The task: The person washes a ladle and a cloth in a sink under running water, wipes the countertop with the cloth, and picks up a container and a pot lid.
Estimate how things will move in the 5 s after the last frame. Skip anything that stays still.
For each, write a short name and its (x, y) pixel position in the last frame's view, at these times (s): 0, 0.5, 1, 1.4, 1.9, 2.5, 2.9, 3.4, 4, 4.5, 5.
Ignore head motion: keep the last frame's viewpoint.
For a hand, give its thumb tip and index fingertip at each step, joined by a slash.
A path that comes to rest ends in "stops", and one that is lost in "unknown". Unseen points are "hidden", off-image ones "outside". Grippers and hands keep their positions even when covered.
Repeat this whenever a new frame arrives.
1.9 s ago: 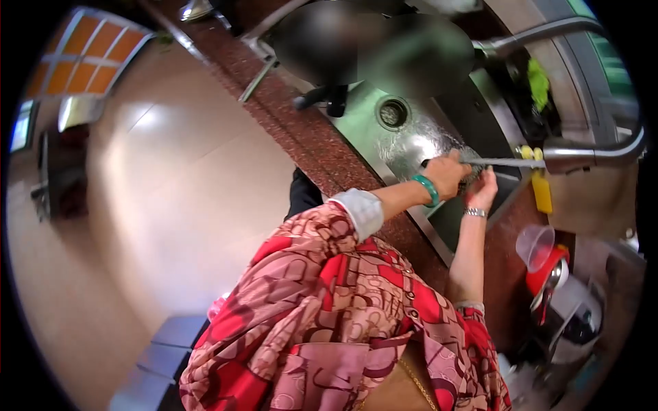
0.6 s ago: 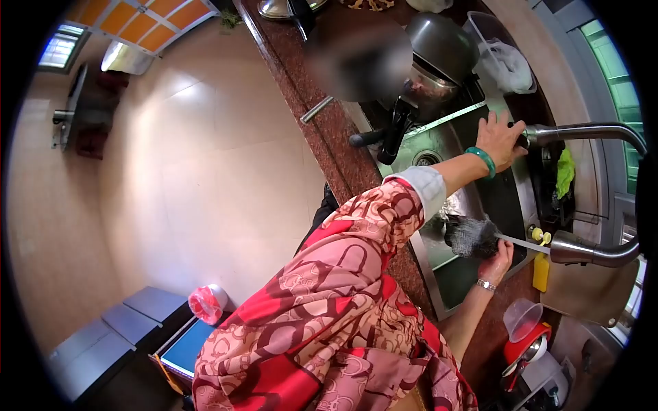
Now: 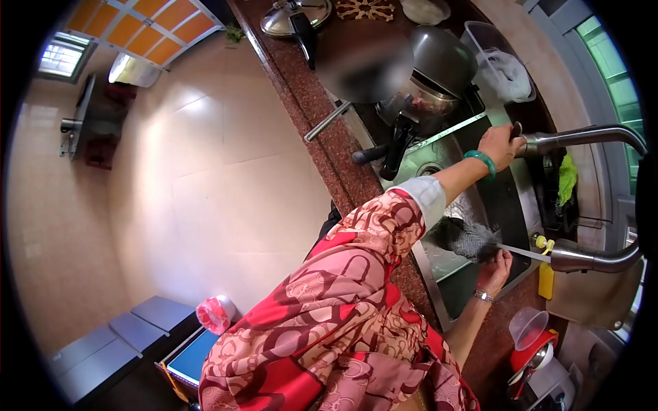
grey knitted dishcloth: (468, 239) (477, 250) (463, 261) (495, 239) (489, 248) (506, 263) (489, 254) (493, 260) (498, 249) (486, 241) (483, 232)
left hand: (522, 144)/(513, 136) (485, 238)/(499, 233) (500, 251)/(499, 248) (501, 218)/(494, 210) (498, 226)/(501, 213) (504, 239)/(504, 241) (482, 254)/(492, 238) (482, 217)/(484, 218) (495, 224)/(496, 223) (498, 204)/(498, 201) (484, 192)/(482, 187)
right hand: (500, 251)/(502, 247) (495, 251)/(498, 249) (472, 257)/(479, 248) (509, 249)/(510, 244) (501, 247)/(499, 246) (517, 267)/(521, 261) (496, 259)/(500, 252) (517, 264)/(518, 257) (522, 264)/(524, 255) (512, 261)/(517, 252) (512, 256)/(516, 252)

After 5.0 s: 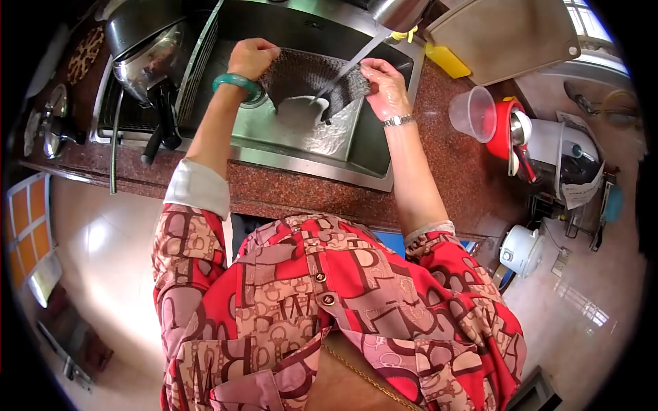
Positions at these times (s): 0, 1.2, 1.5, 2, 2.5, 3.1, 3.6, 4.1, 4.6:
grey knitted dishcloth: (311, 80) (357, 86) (337, 87) (336, 109) (355, 127) (343, 113) (326, 102) (327, 118) (322, 104)
left hand: (276, 51)/(274, 50) (323, 59)/(321, 58) (315, 68)/(315, 69) (321, 88)/(322, 91) outside outside (314, 88)/(331, 89) (341, 104)/(345, 112) (321, 87)/(341, 104)
right hand: (364, 68)/(365, 62) (421, 83)/(421, 72) (380, 81)/(384, 73) (346, 119)/(350, 104) (360, 122)/(364, 116) (348, 113)/(357, 100) (338, 110)/(339, 92) (315, 89)/(314, 87) (339, 66)/(309, 70)

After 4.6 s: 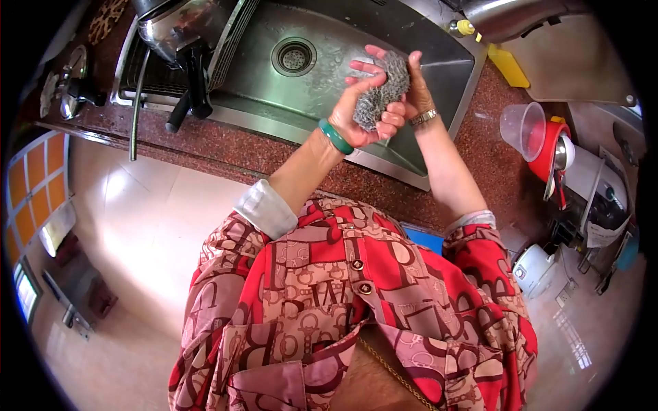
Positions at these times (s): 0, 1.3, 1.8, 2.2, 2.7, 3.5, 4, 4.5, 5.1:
grey knitted dishcloth: (380, 92) (373, 83) (375, 86) (372, 78) (394, 88) (384, 81) (376, 80) (396, 79) (374, 82)
left hand: (383, 75)/(402, 97) (379, 94)/(364, 90) (368, 66)/(396, 87) (384, 92)/(376, 92) (397, 77)/(414, 104) (392, 98)/(384, 98) (379, 94)/(365, 78) (379, 67)/(410, 88) (374, 99)/(367, 92)
right hand: (405, 54)/(369, 50) (364, 59)/(362, 47) (408, 52)/(380, 50) (363, 49)/(364, 51) (425, 40)/(370, 35) (372, 48)/(377, 51) (379, 51)/(383, 58) (439, 57)/(386, 23) (370, 47)/(370, 54)

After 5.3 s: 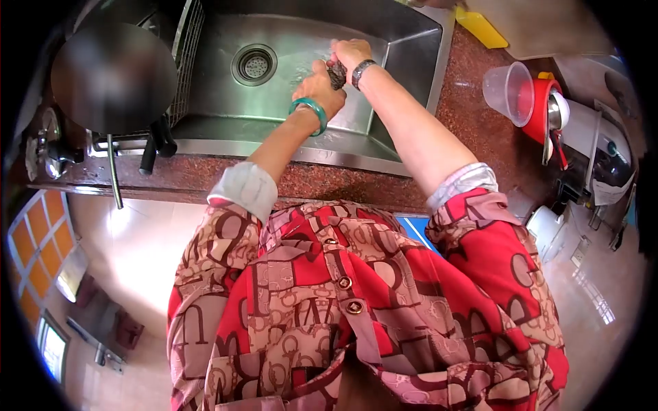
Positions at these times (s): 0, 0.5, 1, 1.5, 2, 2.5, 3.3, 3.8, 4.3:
grey knitted dishcloth: (336, 74) (352, 81) (456, 138) (457, 276) (452, 286) (472, 177) (472, 138) (461, 83) (359, 175)
clear plastic container: (508, 92) (508, 92) (508, 92) (508, 92) (508, 92) (508, 92) (516, 92) (342, 121) (143, 203)
left hand: (338, 90)/(321, 74) (308, 59)/(306, 47) (359, 126)/(368, 103) (456, 240)/(456, 229) (449, 306)/(448, 295) (454, 171)/(481, 148) (509, 90)/(504, 77) (323, 151)/(313, 130) (153, 240)/(137, 213)
right hand: (332, 41)/(331, 49) (392, 73)/(389, 65) (519, 161)/(520, 145) (490, 297)/(494, 277) (462, 295)/(465, 283) (492, 182)/(503, 171) (457, 120)/(484, 107) (444, 76)/(450, 55) (309, 197)/(300, 169)

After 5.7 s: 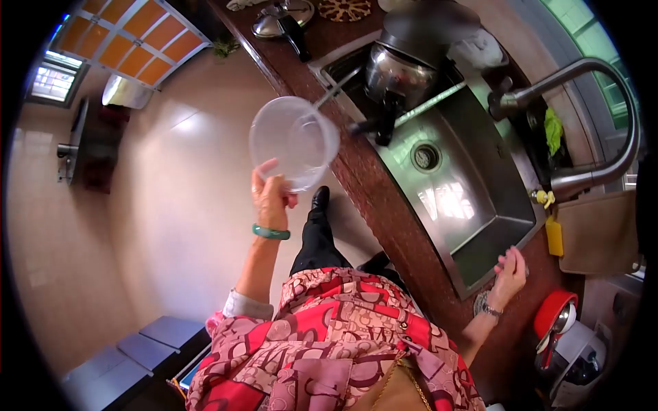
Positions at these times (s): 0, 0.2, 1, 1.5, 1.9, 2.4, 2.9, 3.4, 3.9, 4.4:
clear plastic container: (293, 143) (247, 116) (200, 120) (207, 98) (213, 88) (221, 93) (226, 92) (225, 96) (228, 97) (236, 97)
steel pressure cooker lid with black handle: (282, 18) (282, 18) (273, 9) outside (442, 17) (449, 61) (453, 78) (452, 87) (445, 90) (450, 81)
left hand: (283, 176)/(280, 161) (238, 144)/(236, 137) (192, 139)/(192, 136) (198, 117)/(200, 114) (203, 108)/(204, 107) (209, 111)/(210, 111) (214, 110)/(215, 109) (214, 115)/(215, 114) (216, 114)/(216, 113) (224, 113)/(224, 113)
right hand: (510, 255)/(512, 247) (420, 129)/(420, 123) (292, 38)/(304, 34) (349, 36)/(361, 32) (404, 111)/(418, 108) (401, 147)/(414, 146) (402, 157)/(413, 158) (403, 160)/(412, 159) (399, 159)/(404, 156) (396, 137)/(401, 137)

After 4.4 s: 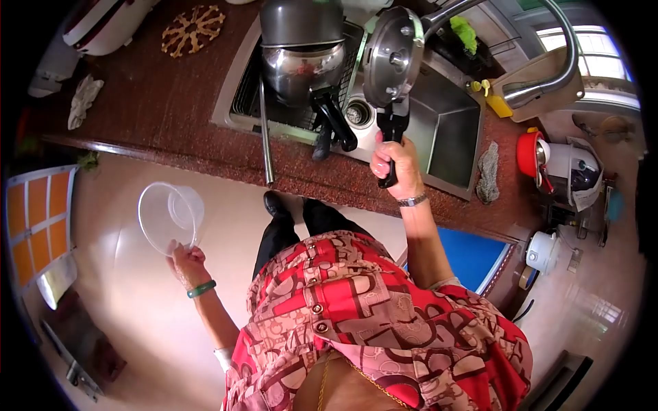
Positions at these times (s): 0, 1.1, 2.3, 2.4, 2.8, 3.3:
clear plastic container: (171, 217) (170, 220) (157, 223) (154, 227) (145, 240) (124, 243)
steel pressure cooker lid with black handle: (393, 59) (345, 37) stops
left hand: (177, 242)/(174, 240) (175, 244)/(175, 243) (165, 250)/(161, 244) (163, 254)/(159, 247) (156, 265)/(153, 262) (131, 263)/(131, 262)
right hand: (382, 147)/(381, 141) (326, 101)/(331, 106) (289, 56)/(290, 56) (243, 50)/(243, 54) (188, 38)/(192, 42) (82, 110)/(80, 96)

